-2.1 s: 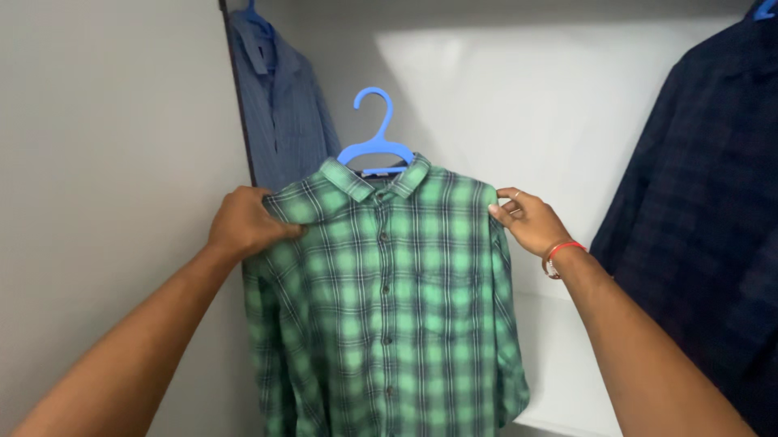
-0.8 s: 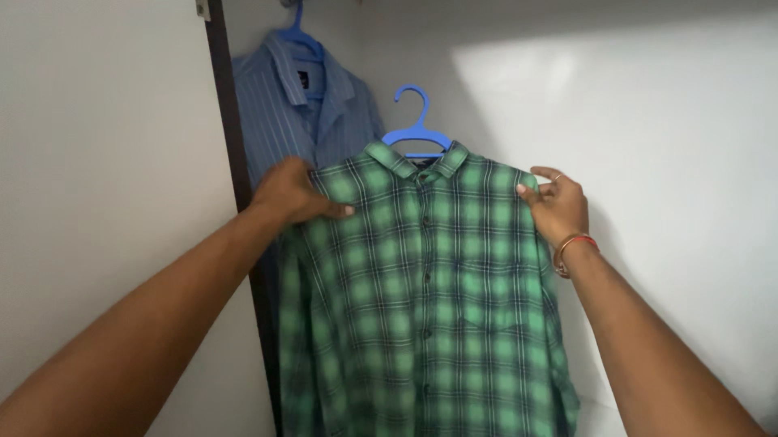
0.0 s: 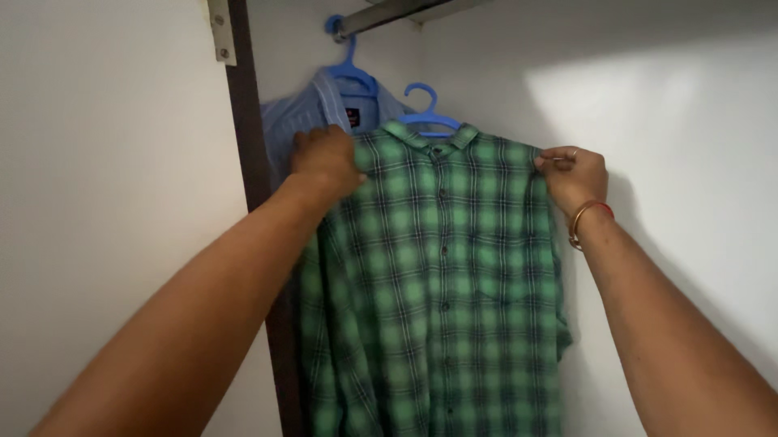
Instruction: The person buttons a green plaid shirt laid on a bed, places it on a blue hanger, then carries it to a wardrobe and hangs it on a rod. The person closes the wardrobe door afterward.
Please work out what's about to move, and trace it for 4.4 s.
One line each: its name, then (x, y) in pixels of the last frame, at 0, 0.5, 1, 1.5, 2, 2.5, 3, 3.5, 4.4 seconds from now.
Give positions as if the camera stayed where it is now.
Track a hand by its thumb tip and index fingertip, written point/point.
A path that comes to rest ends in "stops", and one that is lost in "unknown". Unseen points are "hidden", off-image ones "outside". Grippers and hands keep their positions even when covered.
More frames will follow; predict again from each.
green plaid shirt: (438, 282) (444, 241) (449, 227) (443, 217) (430, 212) (420, 220) (433, 248) stops
blue plastic hanger: (429, 117) (435, 89) (435, 75) (421, 61) (416, 62) (410, 72) (431, 86) stops
left hand: (364, 179)/(333, 138) (360, 149)/(331, 113) (355, 129)/(332, 94) (331, 121)/(319, 94) (328, 138)/(316, 110) (325, 151)/(309, 121) (361, 171)/(364, 122) (421, 230)/(398, 183) (466, 254)/(437, 208)
right hand: (538, 163)/(540, 158) (523, 137)/(524, 133) (504, 122)/(518, 115) (489, 109)/(499, 102) (472, 130)/(481, 125) (445, 154)/(467, 136) (439, 178)/(456, 165) (425, 219)/(449, 205) (469, 245)/(470, 238)

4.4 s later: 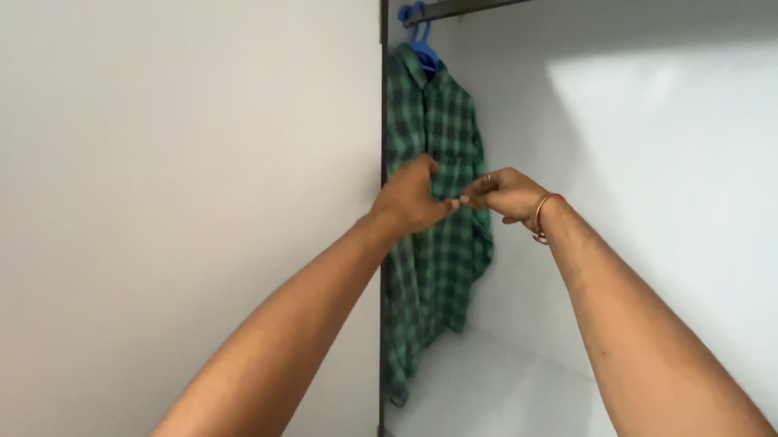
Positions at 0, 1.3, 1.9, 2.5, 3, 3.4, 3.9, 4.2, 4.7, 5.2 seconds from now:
left hand: (459, 208)/(431, 167) (658, 306)/(615, 236) (761, 431)/(711, 340) outside unknown
right hand: (463, 201)/(465, 196) (704, 348)/(708, 332) outside outside outside unknown

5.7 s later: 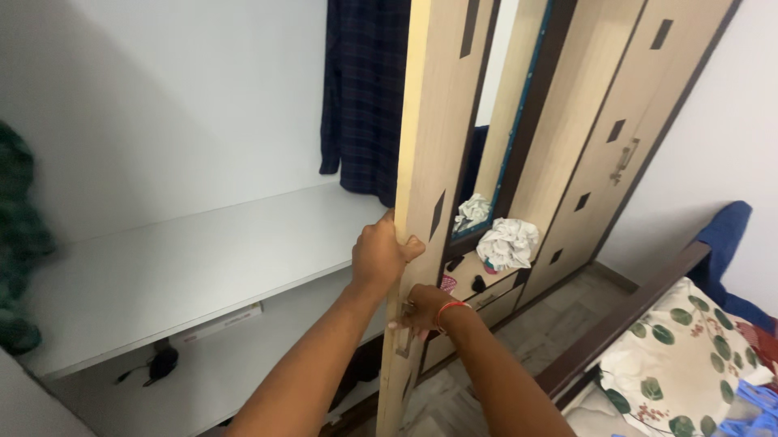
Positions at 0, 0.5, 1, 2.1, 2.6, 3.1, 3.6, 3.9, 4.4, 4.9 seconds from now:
wooden wardrobe door with dark squares: (432, 200) (402, 193) (400, 189) (404, 151) (401, 140) (401, 285) stops
left hand: (417, 242)/(406, 220) (376, 227)/(366, 214) (359, 209)/(339, 202) (340, 199)/(321, 191) (323, 214)/(300, 216) (251, 299)/(224, 297) (173, 384)/(132, 389) outside outside outside
right hand: (392, 327)/(404, 321) (362, 294)/(374, 304) (341, 277)/(351, 285) (326, 268)/(335, 274) (324, 264)/(330, 268) (300, 314)/(299, 323) (213, 375)/(209, 380) outside/(144, 416) outside outside

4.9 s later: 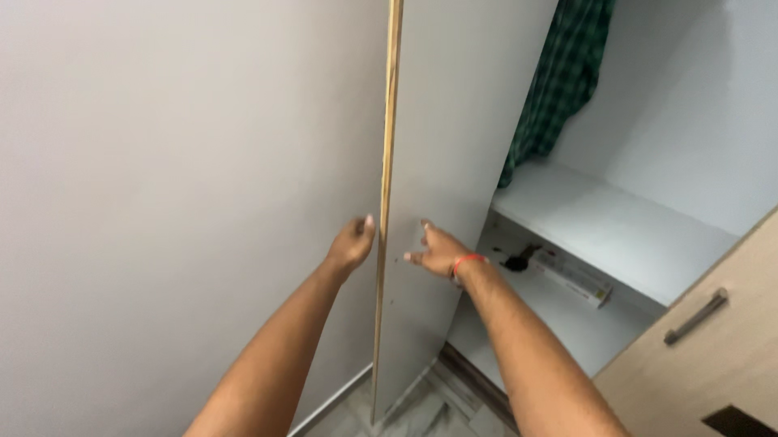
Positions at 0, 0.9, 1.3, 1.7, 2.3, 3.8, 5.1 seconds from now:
wooden wardrobe door with dark squares: (711, 358) (711, 358) (711, 358) (711, 358) (711, 358) outside outside
plain wooden wardrobe door: (444, 194) (436, 236) (445, 235) (494, 236) (558, 219) (571, 187) (625, 218)
left hand: (372, 224)/(365, 226) (396, 244)/(393, 240) (434, 258)/(428, 261) (493, 271)/(480, 267) (567, 288)/(547, 280) (593, 280)/(603, 274) outside
right hand: (406, 259)/(424, 220) (393, 248)/(430, 221) (416, 248)/(439, 245) (495, 247)/(502, 249) (586, 242)/(594, 247) (689, 268)/(697, 288) outside

